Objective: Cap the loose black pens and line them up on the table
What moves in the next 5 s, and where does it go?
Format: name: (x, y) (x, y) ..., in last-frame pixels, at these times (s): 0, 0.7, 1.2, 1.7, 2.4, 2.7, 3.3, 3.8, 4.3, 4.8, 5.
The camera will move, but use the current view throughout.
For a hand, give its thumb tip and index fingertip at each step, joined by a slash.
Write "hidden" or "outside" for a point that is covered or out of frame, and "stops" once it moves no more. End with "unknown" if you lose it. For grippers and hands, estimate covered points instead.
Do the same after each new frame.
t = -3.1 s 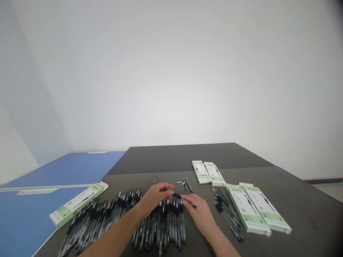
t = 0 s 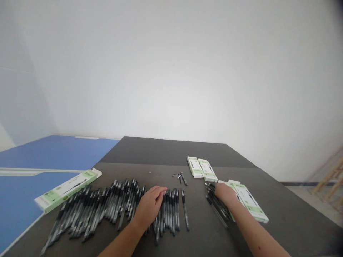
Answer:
black gel pen: hidden (185, 189) (181, 198) (180, 197) (198, 180) (199, 179) (195, 180) (181, 194) (177, 196) (178, 197) (179, 201)
thin pen refill: hidden (172, 192) (161, 181) (171, 188) hidden hidden hidden hidden hidden hidden hidden
left hand: (164, 194)/(169, 191) (170, 185)/(172, 186) (156, 178)/(158, 178) (170, 188)/(172, 185) (179, 177)/(178, 179) (179, 176)/(178, 179) (181, 174)/(181, 175) (169, 187)/(168, 185) (172, 193)/(171, 192) (173, 191)/(176, 193) (173, 192)/(176, 194)
right hand: (218, 191)/(217, 191) (180, 189)/(179, 197) (178, 198)/(179, 208) (177, 196)/(178, 206) (199, 178)/(192, 184) (199, 178)/(194, 185) (194, 180)/(190, 186) (180, 195)/(176, 197) (178, 198)/(174, 197) (175, 201)/(173, 201) (177, 198)/(173, 203)

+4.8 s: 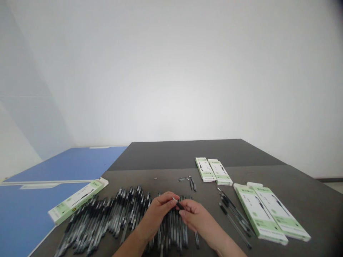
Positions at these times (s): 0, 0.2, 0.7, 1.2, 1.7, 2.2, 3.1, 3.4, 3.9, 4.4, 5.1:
black gel pen: (183, 208) (184, 212) (184, 206) (187, 211) (202, 188) (208, 186) (191, 201) (191, 199) (202, 218) (196, 216) (187, 213)
black pen cap: hidden hidden hidden hidden hidden (182, 175) (180, 196) (180, 191) hidden hidden hidden
left hand: (176, 201)/(180, 202) (177, 201)/(180, 204) (176, 198)/(179, 198) (178, 197)/(182, 197) (187, 179)/(188, 176) (183, 178)/(184, 178) (180, 197)/(183, 196) (180, 196)/(183, 186) (174, 202)/(179, 197) (171, 201)/(178, 197) (174, 204)/(182, 201)
right hand: (179, 213)/(177, 213) (181, 209)/(178, 214) (179, 208)/(180, 209) (183, 202)/(179, 212) (199, 188)/(196, 194) (200, 185)/(197, 191) (186, 201)/(184, 207) (187, 198)/(183, 201) (208, 223)/(206, 221) (187, 204)/(184, 204) (218, 220)/(220, 211)

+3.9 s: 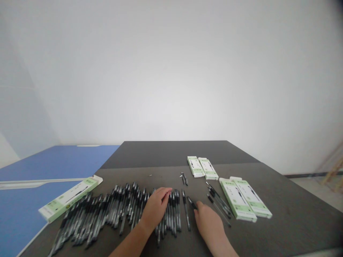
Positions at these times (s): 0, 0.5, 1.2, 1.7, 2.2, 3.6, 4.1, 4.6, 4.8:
black gel pen: (194, 206) (189, 205) (182, 203) stops
black gel pen: hidden hidden hidden hidden hidden (203, 210) (203, 210) (199, 233) (200, 233)
left hand: (170, 194)/(174, 191) (167, 194)/(173, 190) (170, 196)/(176, 193) (170, 197)/(177, 194) (170, 197)/(177, 195) (175, 196)/(177, 196) (176, 196)/(178, 197) (170, 193)/(173, 193) (171, 193)/(173, 193)
right hand: (198, 212)/(196, 211) (181, 197)/(177, 198) (206, 209)/(208, 202) (211, 206)/(209, 199) (217, 201)/(216, 205) (210, 218)/(209, 220) (211, 217)/(208, 221) (206, 240)/(202, 242) (207, 240)/(203, 243)

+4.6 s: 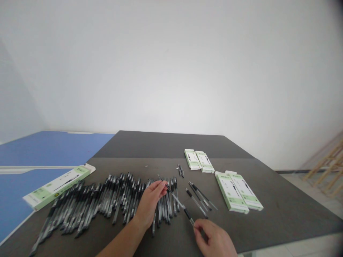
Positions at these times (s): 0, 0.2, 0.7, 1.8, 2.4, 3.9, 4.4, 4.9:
black gel pen: (192, 223) (193, 223) (193, 224) (215, 201) (214, 202) (193, 221) (191, 221) (201, 208)
left hand: (166, 184)/(168, 185) (167, 184)/(169, 185) (167, 185)/(170, 184) (189, 180)/(192, 181) (191, 177)/(191, 178) (185, 206)/(187, 207) (184, 200)/(186, 202) (196, 190)/(196, 193)
right hand: (199, 230)/(194, 231) (199, 230)/(196, 232) (199, 230)/(195, 232) (216, 208)/(213, 208) (215, 210)/(211, 208) unknown

